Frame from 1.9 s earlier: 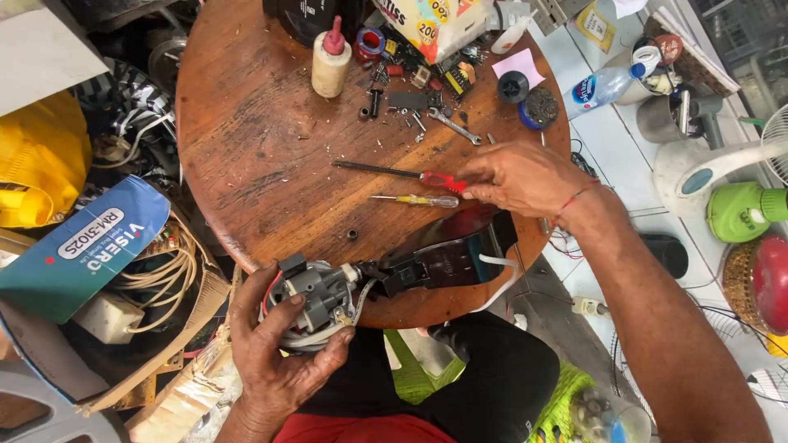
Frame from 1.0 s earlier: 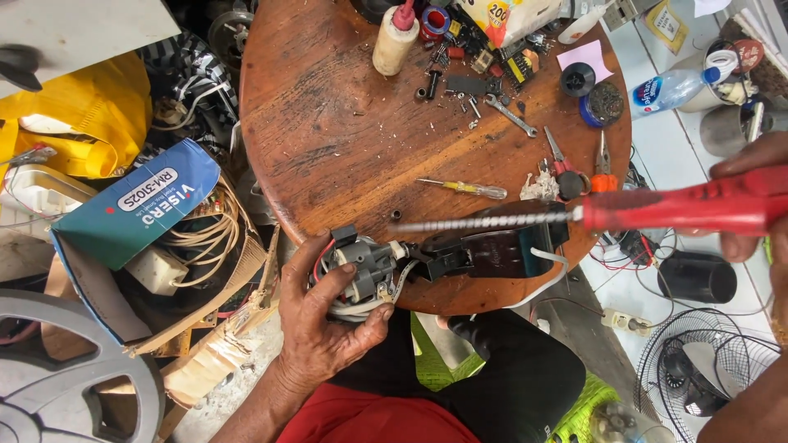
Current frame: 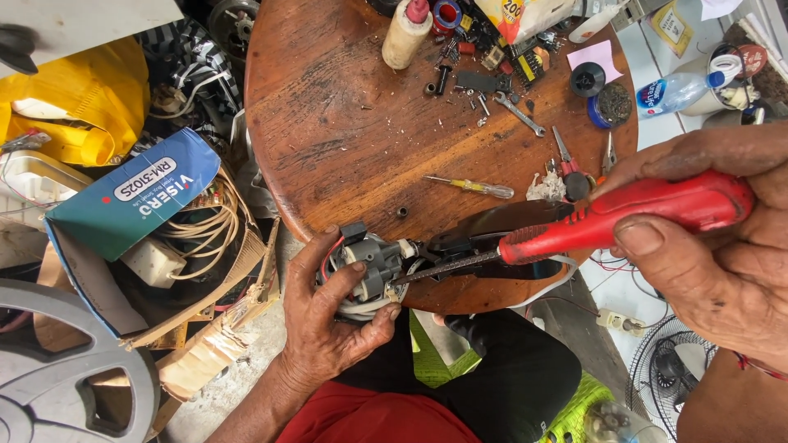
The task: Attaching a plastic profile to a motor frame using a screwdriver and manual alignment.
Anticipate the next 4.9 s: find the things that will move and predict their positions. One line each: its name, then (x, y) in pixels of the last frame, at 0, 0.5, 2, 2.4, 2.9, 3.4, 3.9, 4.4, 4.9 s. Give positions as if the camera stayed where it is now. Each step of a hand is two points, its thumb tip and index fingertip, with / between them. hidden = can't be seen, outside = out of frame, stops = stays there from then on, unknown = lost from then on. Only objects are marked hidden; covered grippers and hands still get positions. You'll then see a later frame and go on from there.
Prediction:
red-handled screwdriver: (576, 230) (569, 298) (539, 233) (536, 213) (537, 224) (535, 223) (534, 214) (533, 214) (532, 223)
right hand: (622, 227)/(643, 171) (635, 339)/(622, 305) (566, 251)/(594, 89) (550, 242)/(612, 64) (549, 258)/(606, 87) (534, 247)/(617, 72) (529, 233)/(605, 78) (531, 230)/(611, 80) (543, 233)/(612, 73)

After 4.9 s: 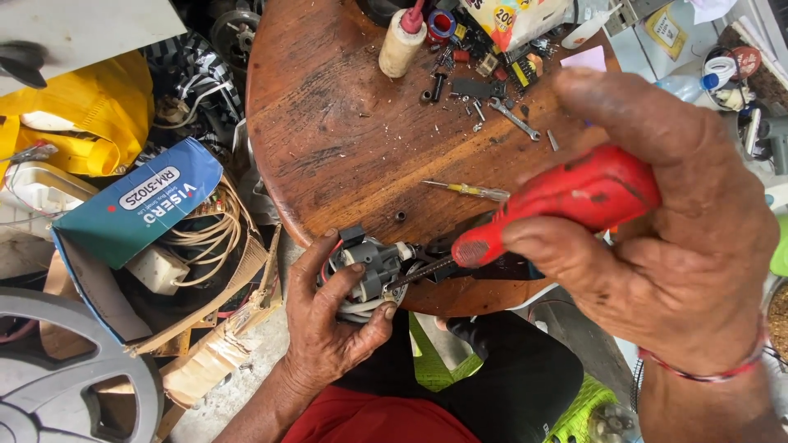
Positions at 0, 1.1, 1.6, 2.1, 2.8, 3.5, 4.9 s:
red-handled screwdriver: (520, 221) (505, 213) (518, 224) (522, 238) (524, 239) (522, 224) (506, 212)
right hand: (531, 232)/(589, 80) (523, 236)/(595, 80) (527, 242)/(590, 115) (522, 276)/(574, 101) (544, 243)/(573, 112) (522, 222)/(574, 124) (535, 218)/(560, 101)

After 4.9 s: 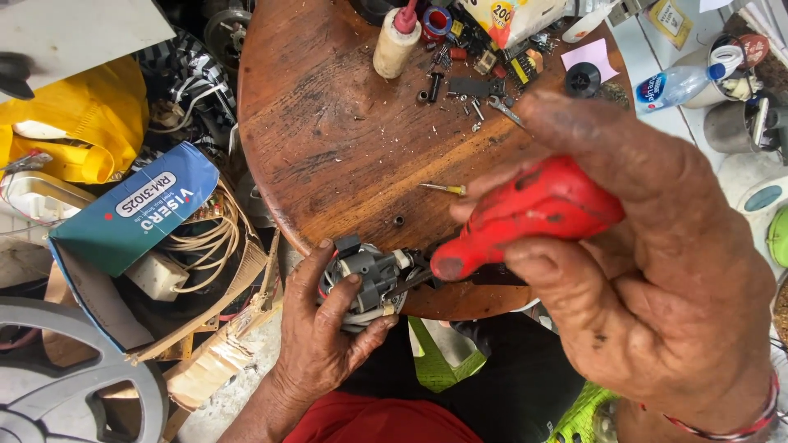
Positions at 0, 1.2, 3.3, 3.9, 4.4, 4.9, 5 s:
red-handled screwdriver: (499, 229) (530, 168) (503, 158) stops
gray fan motor with black plastic neck: (371, 278) (371, 266) (378, 237) stops
left hand: (387, 322)/(352, 278) (379, 326)/(350, 268) (342, 213)/(328, 183) unknown
right hand: (526, 241)/(552, 118) (575, 190)/(579, 181) outside outside outside outside outside

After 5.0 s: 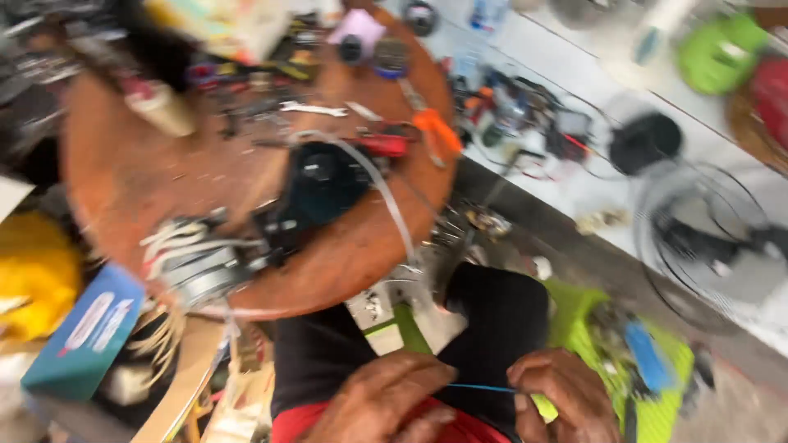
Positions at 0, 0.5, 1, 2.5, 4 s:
gray fan motor with black plastic neck: (201, 265) (201, 265) (201, 265) (178, 275) (157, 284)
blue cable tie: (480, 388) (220, 371) (151, 336) (106, 296) (128, 290)
left hand: (437, 412)/(440, 368) (207, 364)/(206, 367) (110, 328)/(126, 325) (92, 275)/(93, 254) (37, 265)/(59, 248)
right hand: (530, 391)/(523, 394) (255, 402)/(257, 373) (182, 374)/(176, 368) (138, 331)/(131, 323) (140, 316)/(136, 304)

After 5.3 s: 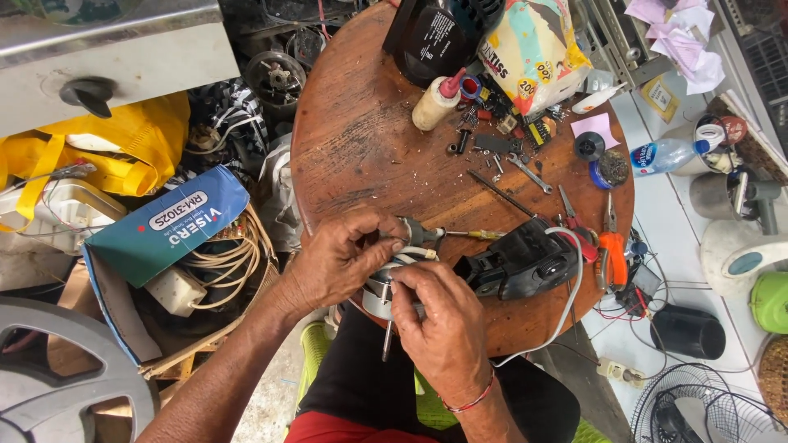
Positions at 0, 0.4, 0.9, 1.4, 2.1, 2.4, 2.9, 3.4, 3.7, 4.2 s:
blue cable tie: hidden (396, 268) (395, 262) (394, 260) hidden hidden hidden (394, 232) (395, 229) (396, 226)
left hand: (399, 242)/(402, 241) (384, 254)/(396, 251) (385, 250)/(398, 250) (383, 253)/(398, 251) (380, 259)/(392, 250) (381, 243)/(391, 241) (402, 240)/(400, 238) (388, 241)/(391, 227) (392, 236)/(391, 225) (390, 235)/(398, 222)
right hand: (398, 282)/(394, 272) (398, 276)/(415, 265) (398, 273)/(425, 258) (396, 269)/(422, 255) (396, 255)/(403, 239) (395, 245)/(392, 238) (400, 242)/(398, 237) (407, 213)/(402, 215) (400, 243)/(392, 248) (409, 203)/(406, 208)

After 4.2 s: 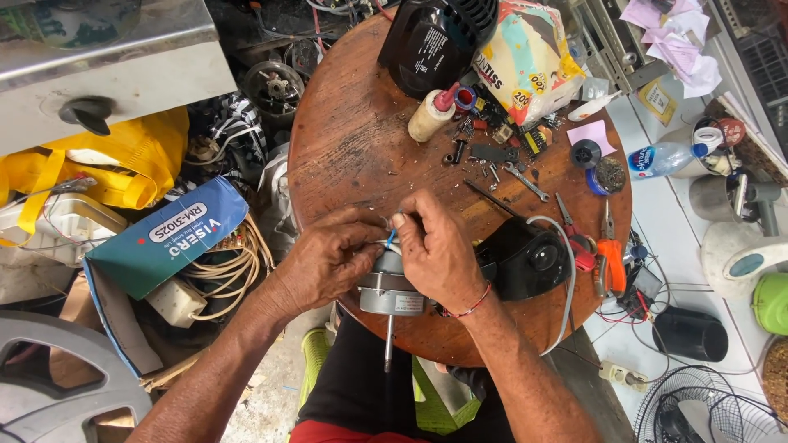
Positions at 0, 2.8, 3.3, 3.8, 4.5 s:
red-handled scissors: (570, 229) (679, 220) (454, 392) (480, 317) (435, 260)
right hand: (403, 218)/(400, 223) (651, 231)/(667, 222) (468, 408)/(471, 376) (490, 352)/(488, 297) (450, 270)/(446, 237)

